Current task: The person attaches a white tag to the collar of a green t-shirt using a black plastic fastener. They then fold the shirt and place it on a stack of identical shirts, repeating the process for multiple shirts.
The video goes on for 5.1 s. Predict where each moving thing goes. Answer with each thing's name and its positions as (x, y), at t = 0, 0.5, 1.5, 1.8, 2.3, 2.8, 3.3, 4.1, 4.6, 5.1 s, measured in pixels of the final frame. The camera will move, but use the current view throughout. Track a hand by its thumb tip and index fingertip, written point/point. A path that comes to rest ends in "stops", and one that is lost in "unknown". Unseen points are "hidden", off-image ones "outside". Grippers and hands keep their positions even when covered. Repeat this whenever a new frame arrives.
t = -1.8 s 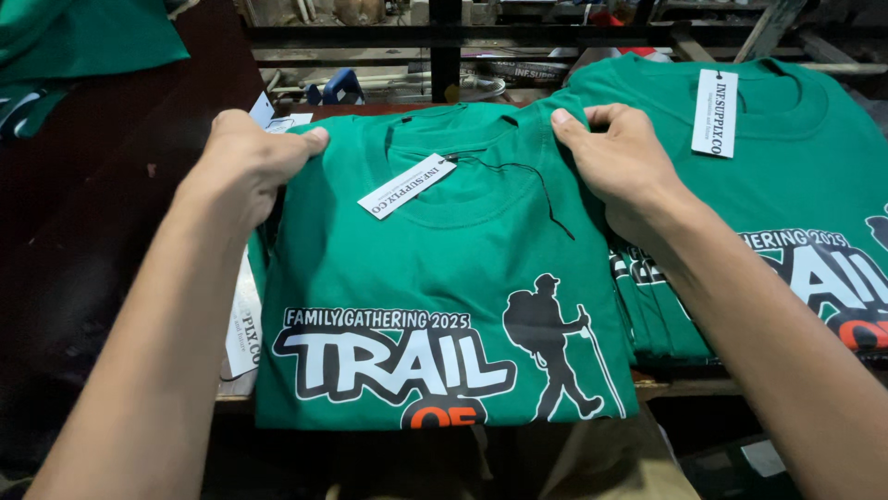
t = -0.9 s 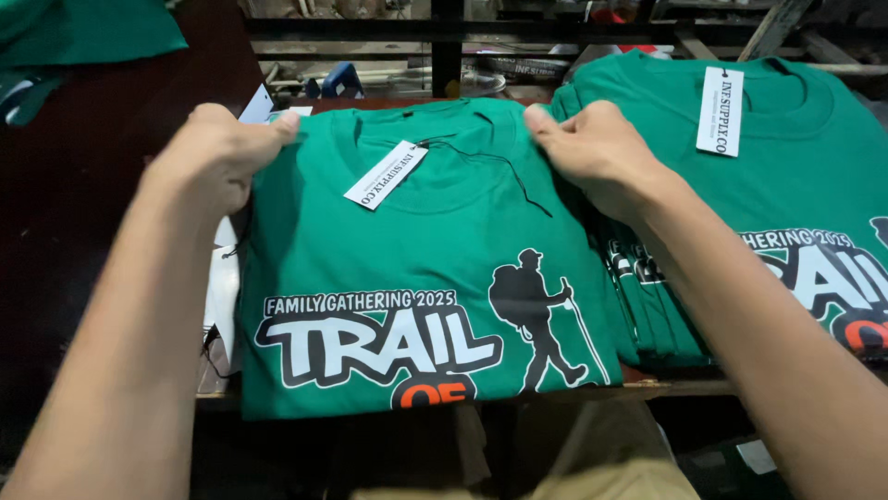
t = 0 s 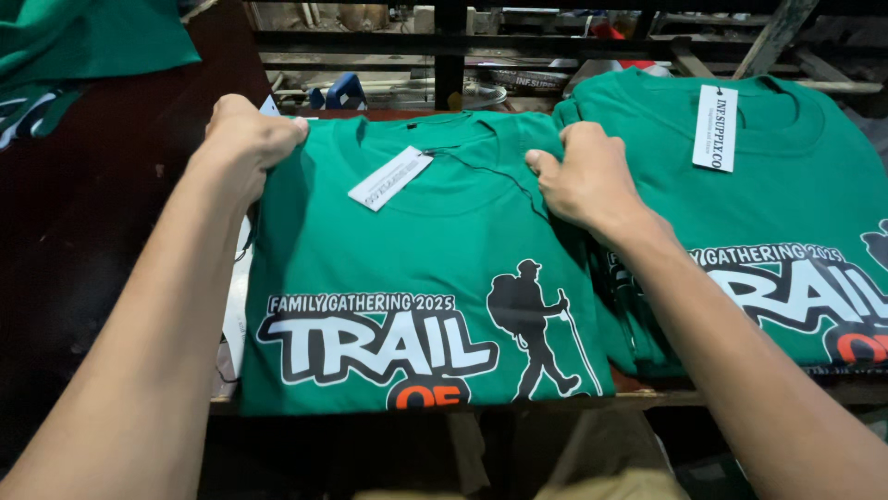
folded green printed t-shirt: (423, 261) (424, 263) (439, 234) (514, 164) (805, 187) (775, 218) (768, 224) (780, 221) (771, 218) (757, 211)
white hang tag with black string: (390, 178) (391, 183) (395, 169) (455, 91) (769, 82) (755, 108) (747, 110) (768, 105) (755, 110) (743, 98)
left hand: (298, 118)/(264, 135) (304, 171)/(274, 187) (291, 168)/(285, 172) (352, 98)/(345, 99) (626, 98)/(604, 100) (632, 100)/(584, 120) (610, 81)/(583, 111) (665, 133)/(591, 153) (619, 93)/(601, 151) (623, 66)/(592, 99)
right hand: (536, 159)/(555, 172) (536, 168)/(561, 168) (568, 141)/(560, 135) (625, 59)/(604, 56) outside outside/(874, 139) outside/(865, 132) outside/(882, 170) (882, 113)/(864, 155) (872, 113)/(883, 126)

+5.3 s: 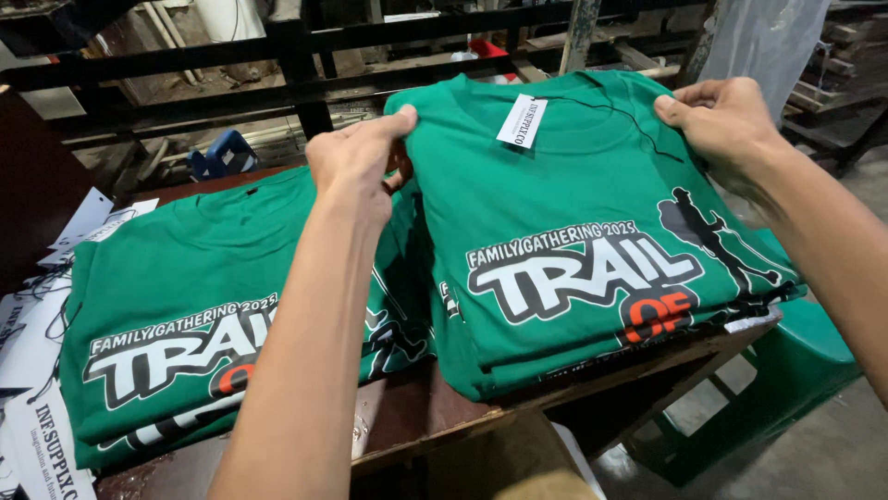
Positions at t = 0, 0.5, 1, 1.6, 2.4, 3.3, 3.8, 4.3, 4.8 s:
white hang tag with black string: (522, 121) (523, 120) (522, 123) (522, 123) (520, 120) (536, 123) (559, 123) (580, 114) (601, 91)
left hand: (419, 111)/(404, 124) (410, 123)/(397, 131) (456, 215)/(445, 228) (476, 306)/(455, 314) (398, 113)/(394, 130) (535, 115)/(514, 132) (596, 159)/(535, 157) (558, 146)/(557, 144) (562, 115)/(572, 102)
right hand: (655, 103)/(660, 108) (663, 114)/(680, 99) (682, 170)/(691, 178) (688, 182)/(690, 188) (639, 59)/(638, 71) (603, 113)/(616, 123) (640, 151)/(651, 163) (566, 113)/(571, 105) (588, 103)/(580, 121)

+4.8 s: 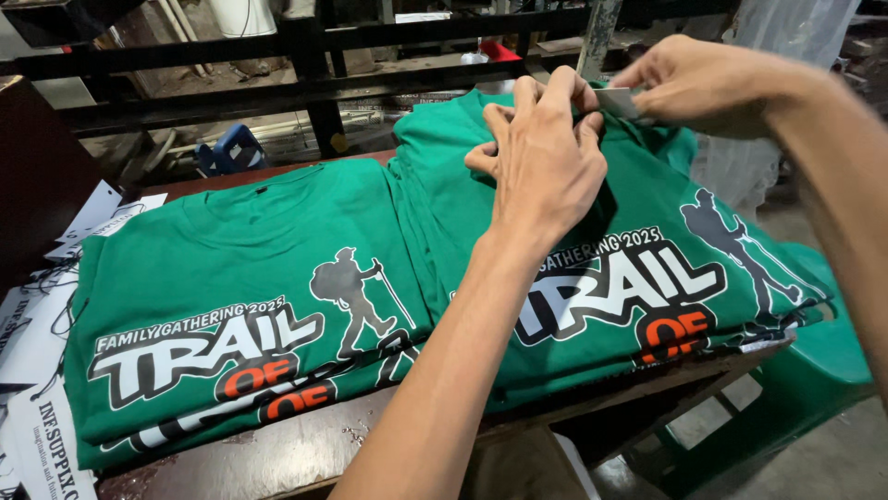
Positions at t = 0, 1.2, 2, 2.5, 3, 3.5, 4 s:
white hang tag with black string: (620, 103) (581, 138) (580, 140) (580, 137) (581, 139) (572, 134) (582, 144)
left hand: (581, 126)/(591, 113) (412, 128)/(402, 137) (423, 112)/(416, 110) (431, 122)/(411, 125) (497, 108)/(471, 105) (548, 150)/(501, 119) (560, 166)/(482, 118)
right hand: (607, 114)/(597, 131) (639, 101)/(627, 93) (641, 80)/(648, 77) (650, 92)/(645, 80) (599, 101)/(600, 81) (558, 134)/(577, 154) (603, 152)/(607, 121)

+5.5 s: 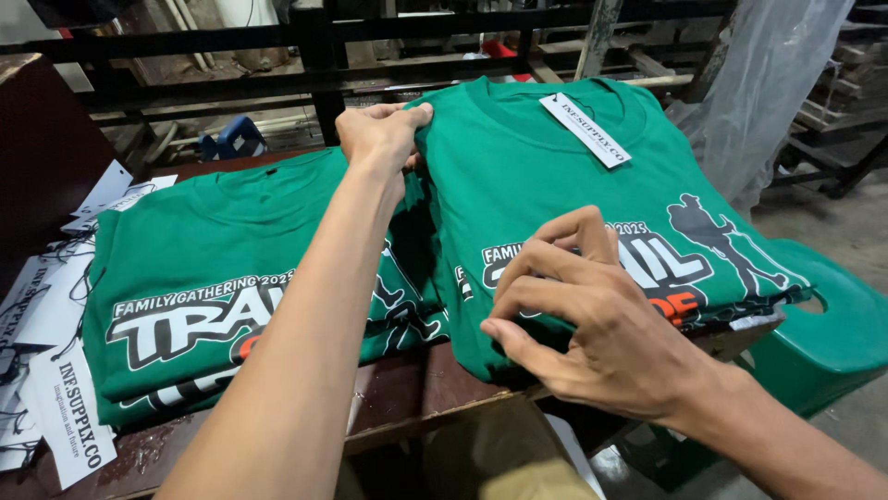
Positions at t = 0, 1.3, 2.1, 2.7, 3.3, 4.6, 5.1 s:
left hand: (431, 107)/(416, 111) (471, 130)/(413, 120) (457, 90)/(425, 95) (457, 87)/(422, 72) (592, 148)/(544, 111) (583, 211)/(500, 156) (588, 212)/(500, 154)
right hand: (483, 329)/(500, 331) (682, 140)/(674, 120) (671, 114)/(667, 106) (651, 72)/(661, 69) (589, 120)/(599, 135) (644, 168)/(666, 135) (645, 154)/(657, 132)

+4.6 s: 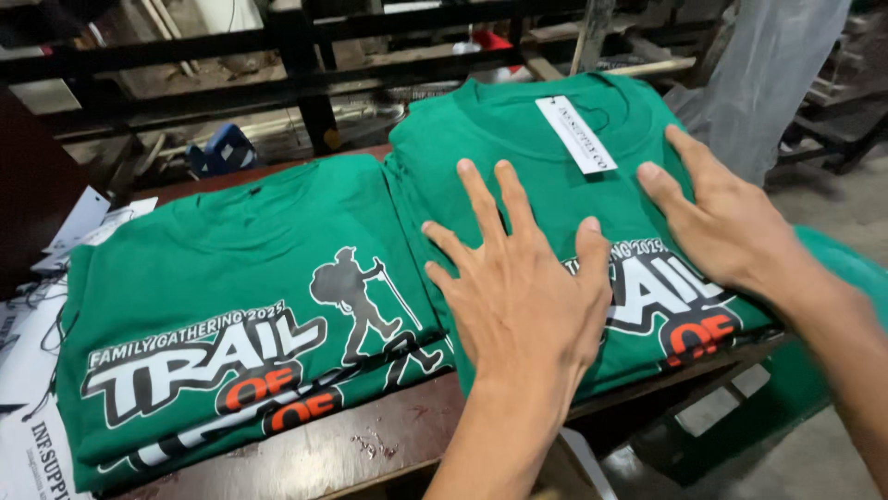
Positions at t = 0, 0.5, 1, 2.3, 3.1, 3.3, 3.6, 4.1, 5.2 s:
folded green printed t-shirt: (233, 294) (233, 294) (233, 294) (179, 322) (230, 289) (237, 304) (242, 313) (252, 309) (267, 312)
left hand: (588, 225)/(495, 168) (594, 229)/(494, 168) (345, 278)/(332, 276) (282, 308)/(288, 292) (73, 454)/(113, 360) (33, 429)/(66, 355) (102, 366)/(72, 372) (111, 351)/(88, 377) (143, 339)/(50, 338)
right hand: (650, 171)/(670, 133) (652, 158)/(661, 131) (541, 152)/(596, 128) (408, 281)/(389, 223) (422, 241)/(386, 218) (400, 277)/(392, 263) (372, 261)/(375, 231) (395, 249)/(419, 229) (380, 227)/(397, 199)

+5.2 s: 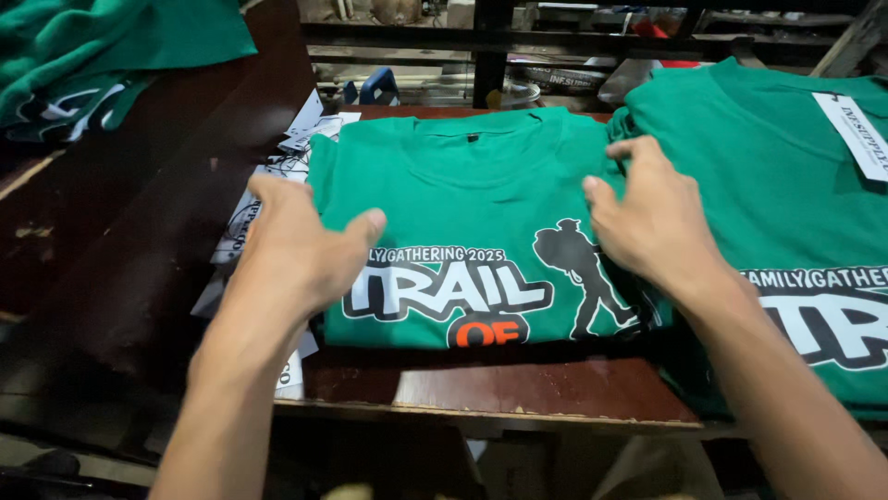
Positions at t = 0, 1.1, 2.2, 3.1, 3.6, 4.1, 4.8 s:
white hang tag with black string: hidden hidden hidden (277, 188) (289, 139) (344, 159) (438, 171)
left hand: (377, 221)/(302, 199) (356, 122)/(350, 121) (292, 214)/(282, 221) (290, 223)/(284, 216) (259, 147)/(264, 168) (309, 160)/(323, 155) (287, 188)/(294, 175)
right hand: (592, 183)/(612, 160) (565, 124)/(572, 108) (535, 196)/(526, 171) (537, 201)/(527, 176) (528, 199)/(528, 174) (426, 162)/(416, 156) (472, 146)/(479, 133)

